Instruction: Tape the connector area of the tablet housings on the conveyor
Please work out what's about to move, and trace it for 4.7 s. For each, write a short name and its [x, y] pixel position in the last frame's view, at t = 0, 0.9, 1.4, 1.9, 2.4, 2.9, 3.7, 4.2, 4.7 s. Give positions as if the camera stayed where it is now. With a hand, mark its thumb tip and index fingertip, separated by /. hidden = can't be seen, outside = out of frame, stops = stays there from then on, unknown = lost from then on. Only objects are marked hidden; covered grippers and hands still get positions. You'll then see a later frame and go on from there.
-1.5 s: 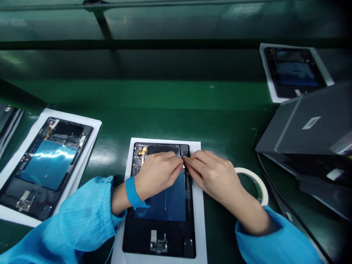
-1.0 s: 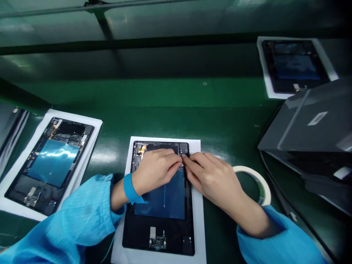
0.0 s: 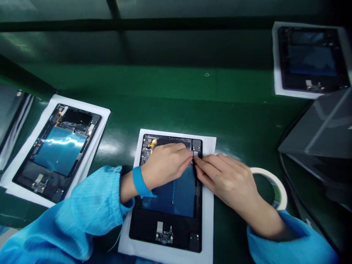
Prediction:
small piece of white tape: hidden hidden outside [306, 259] [140, 141] [134, 142] [134, 143] hidden hidden
left hand: [192, 158]/[189, 160] [189, 157]/[188, 159] [193, 160]/[193, 158] [151, 164]/[152, 149] [153, 165]/[153, 148] [154, 166]/[152, 149] [153, 166]/[150, 152] [153, 165]/[149, 148] [153, 165]/[150, 147]

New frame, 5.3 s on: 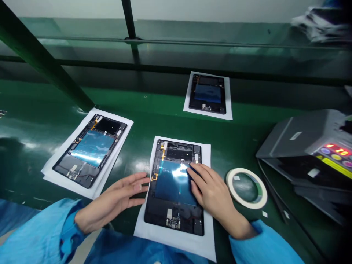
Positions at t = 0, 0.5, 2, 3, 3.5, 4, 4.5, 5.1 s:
open tablet housing on white sheet: [175, 186] [124, 171] [92, 146] stops
open tablet housing on white sheet: [208, 94] [208, 94] [184, 145] [186, 182] [185, 190] stops
small piece of white tape: [166, 145] [129, 120] [99, 117] stops
small piece of white tape: hidden hidden hidden outside [185, 155] [176, 146] stops
left hand: [140, 180]/[149, 171] [85, 152]/[96, 149] [160, 211]/[164, 203] [176, 231]/[183, 228] [172, 168]/[172, 157] [176, 166]/[177, 152] stops
right hand: [194, 182]/[188, 171] [199, 183]/[196, 170] [198, 171]/[194, 176] outside [190, 158]/[186, 153] [181, 149]/[178, 145] stops

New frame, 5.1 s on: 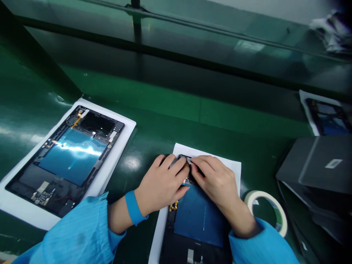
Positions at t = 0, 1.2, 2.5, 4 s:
small piece of white tape: hidden outside [228, 191] [222, 197]
left hand: [188, 186]/[189, 168] [186, 177]/[190, 161] [227, 186]/[219, 187] [225, 183]/[218, 184]
right hand: [194, 165]/[191, 160] [349, 215]/outside [237, 195]/[229, 180] [232, 200]/[229, 180]

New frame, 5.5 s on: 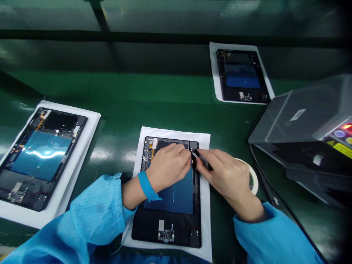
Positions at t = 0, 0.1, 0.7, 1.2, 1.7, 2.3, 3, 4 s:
left hand: [189, 158]/[186, 160] [190, 159]/[186, 161] [189, 158]/[186, 161] [189, 159]/[186, 161] [189, 160]/[187, 162] [133, 203]/[139, 180] [192, 157]/[190, 152] [193, 155]/[191, 151]
right hand: [199, 157]/[199, 152] [199, 158]/[199, 151] [199, 158]/[199, 151] [197, 159]/[195, 157] [194, 172]/[191, 158] [196, 176]/[196, 165] [200, 174]/[204, 176] [201, 175]/[205, 176]

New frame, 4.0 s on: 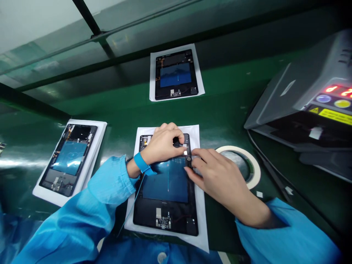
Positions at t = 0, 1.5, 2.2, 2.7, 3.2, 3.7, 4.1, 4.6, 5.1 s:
open tablet housing on white sheet: [166, 183] [77, 168] [70, 161] stops
open tablet housing on white sheet: [175, 74] [175, 74] [139, 91] [132, 94] [146, 175] [160, 174] [163, 178] [163, 181] [163, 181]
small piece of white tape: [316, 133] [316, 133] [316, 133] [316, 133] [316, 133] [316, 133] [304, 131] [190, 151] [181, 154]
left hand: [185, 148]/[182, 144] [69, 172]/[63, 161] [151, 202]/[147, 197] [151, 202]/[146, 197] [147, 218]/[142, 219] [151, 217]/[153, 220] [154, 224]/[156, 226] [169, 203]/[161, 201] [176, 151]/[176, 153]
right hand: [190, 164]/[195, 166] [172, 159]/[177, 151] [150, 108]/[156, 107] [141, 109]/[147, 110] [166, 220]/[161, 230] [288, 164]/[300, 152] [301, 140]/[305, 134] [197, 153]/[194, 151] [188, 156]/[183, 147]

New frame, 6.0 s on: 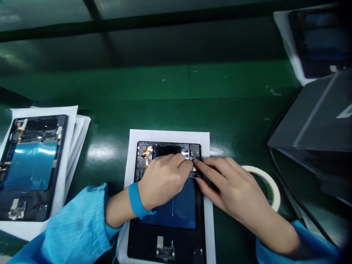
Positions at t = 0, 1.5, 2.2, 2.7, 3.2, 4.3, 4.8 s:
small piece of white tape: [194, 176] [192, 179] [191, 179] [191, 180] [198, 183] [193, 160] [193, 160]
left hand: [189, 167]/[186, 169] [190, 166]/[187, 167] [190, 167]/[187, 168] [188, 167]/[185, 168] [186, 174]/[184, 171] [188, 172]/[182, 171] [188, 171]/[182, 172]
right hand: [200, 177]/[194, 162] [199, 179]/[195, 164] [198, 179]/[195, 166] [198, 180]/[193, 167] [202, 182]/[196, 168] [199, 163]/[199, 157] [198, 163]/[197, 157]

